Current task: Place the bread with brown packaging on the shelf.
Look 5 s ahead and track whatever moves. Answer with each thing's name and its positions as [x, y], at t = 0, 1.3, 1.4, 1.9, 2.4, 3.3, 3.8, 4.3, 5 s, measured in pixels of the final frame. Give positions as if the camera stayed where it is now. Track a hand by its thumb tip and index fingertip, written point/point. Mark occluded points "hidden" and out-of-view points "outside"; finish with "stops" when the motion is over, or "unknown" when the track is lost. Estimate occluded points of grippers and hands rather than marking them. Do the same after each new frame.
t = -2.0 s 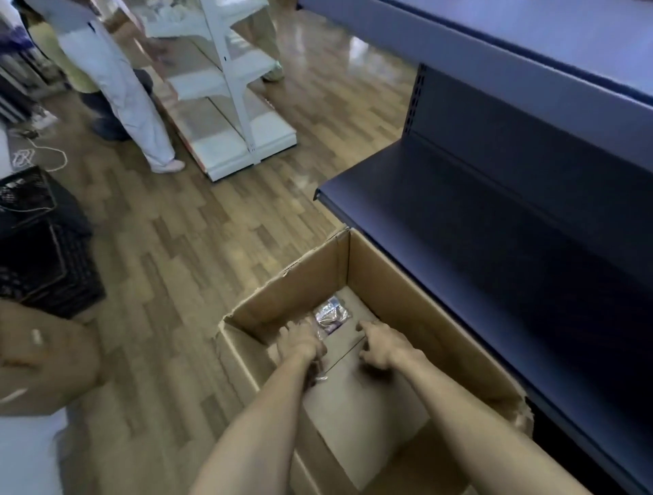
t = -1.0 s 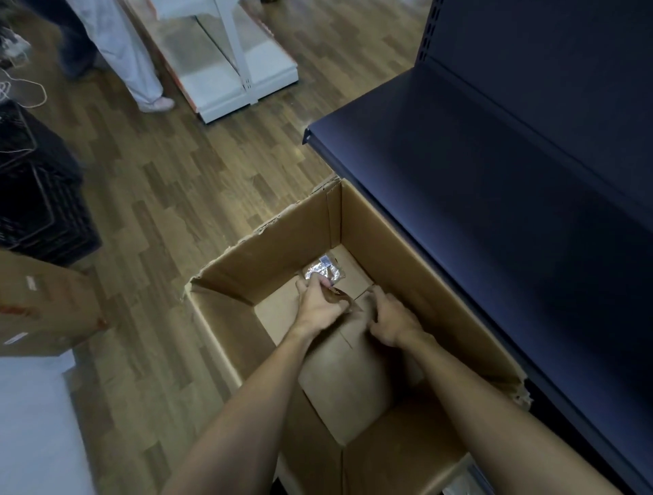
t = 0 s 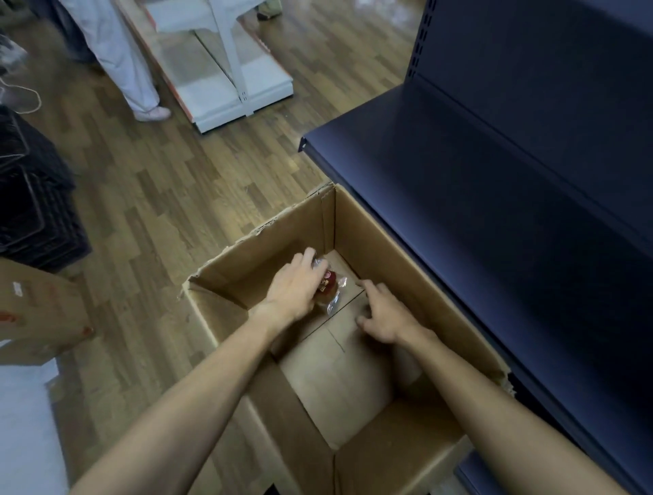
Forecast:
small bread in brown wrapper: [328, 288] [314, 161] [411, 86] hidden hidden hidden hidden hidden hidden
left hand: [309, 295]/[321, 263] [265, 246]/[245, 35] [300, 223]/outside unknown
right hand: [354, 320]/[355, 281] [354, 214]/[379, 98] [461, 174]/outside unknown

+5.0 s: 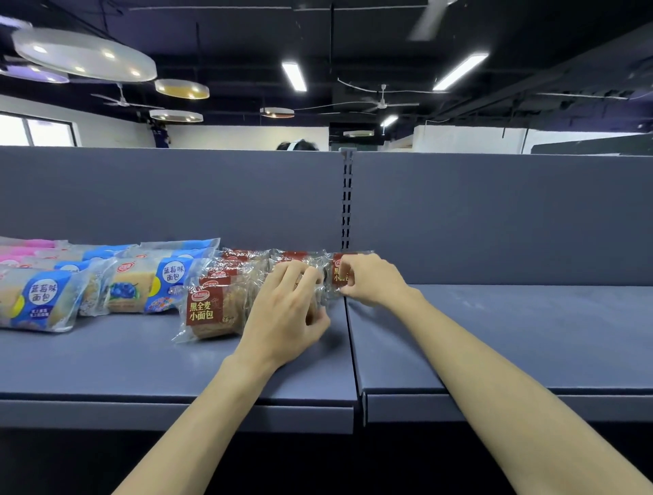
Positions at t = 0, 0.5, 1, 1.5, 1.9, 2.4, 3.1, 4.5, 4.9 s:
left hand: [314, 308]/[315, 286] [310, 304]/[314, 284] [310, 308]/[316, 291] [280, 290]/[281, 264] [52, 317]/[47, 280] outside outside outside outside
right hand: [346, 287]/[344, 278] [348, 294]/[343, 286] [361, 292]/[356, 283] [317, 248]/[312, 228] [127, 255]/[121, 229] outside outside outside outside

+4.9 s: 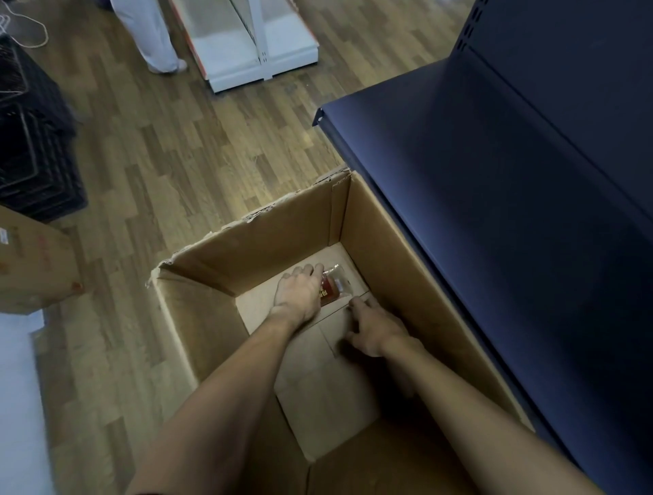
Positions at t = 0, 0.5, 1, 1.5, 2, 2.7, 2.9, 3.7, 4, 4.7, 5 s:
small bread in brown wrapper: [331, 288] [330, 286] [331, 302] [307, 281] [204, 238] hidden hidden hidden hidden hidden hidden
left hand: [315, 293]/[317, 272] [320, 316]/[315, 273] [309, 310]/[322, 268] [279, 313]/[293, 250] [190, 298]/[169, 175] unknown
right hand: [345, 335]/[349, 303] [352, 340]/[357, 309] [350, 328]/[360, 287] [302, 314]/[314, 236] [235, 269]/[230, 186] unknown

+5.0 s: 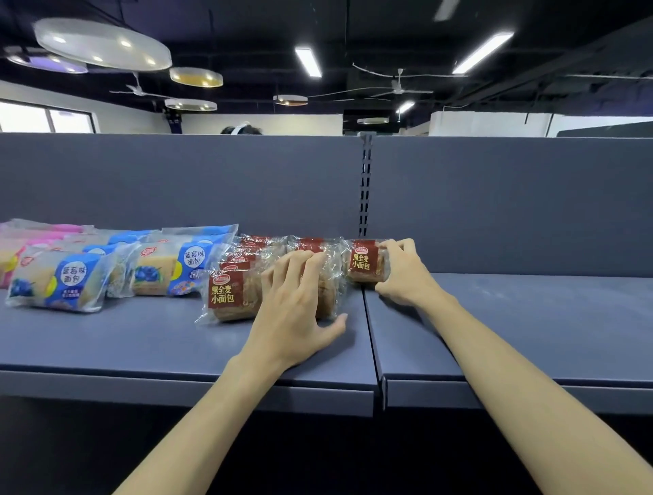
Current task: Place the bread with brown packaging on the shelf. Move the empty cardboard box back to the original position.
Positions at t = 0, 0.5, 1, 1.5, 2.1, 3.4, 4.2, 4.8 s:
left hand: [343, 316]/[324, 259] [342, 315]/[323, 260] [341, 320]/[324, 270] [228, 353]/[235, 293] outside outside outside outside
right hand: [379, 283]/[379, 254] [384, 284]/[379, 250] [400, 296]/[399, 255] [321, 324]/[328, 269] [63, 403]/[94, 318] outside outside outside

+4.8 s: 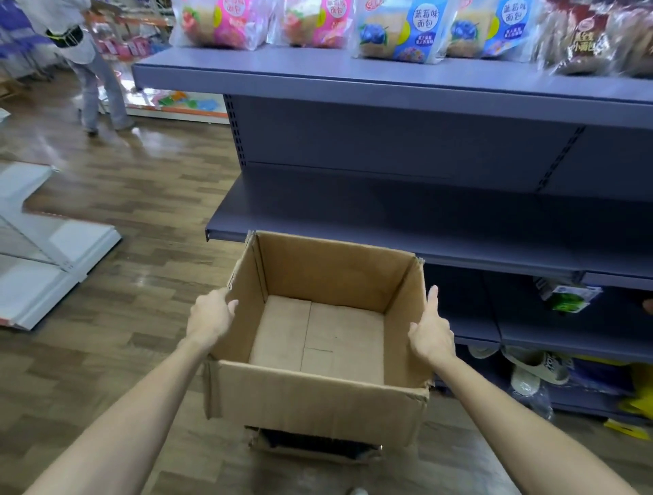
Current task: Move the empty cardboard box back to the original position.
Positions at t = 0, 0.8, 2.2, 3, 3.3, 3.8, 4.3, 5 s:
open cardboard box: [320, 337] [90, 386] outside outside outside outside outside outside
left hand: [233, 301]/[225, 293] outside outside outside outside outside outside unknown
right hand: [418, 325]/[437, 286] [237, 275]/[244, 265] outside outside outside outside outside unknown

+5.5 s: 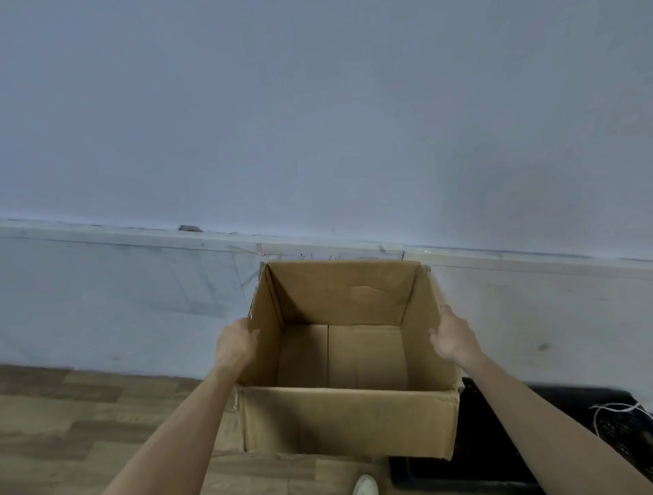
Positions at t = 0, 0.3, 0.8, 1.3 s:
open cardboard box: [347, 357] [351, 343] [341, 348] [336, 351]
left hand: [254, 329]/[248, 329] [267, 321]/[262, 323] [268, 333]/[267, 339] [268, 340]/[268, 347]
right hand: [432, 327]/[441, 311] [421, 321]/[430, 304] [408, 337]/[416, 327] [400, 343]/[403, 341]

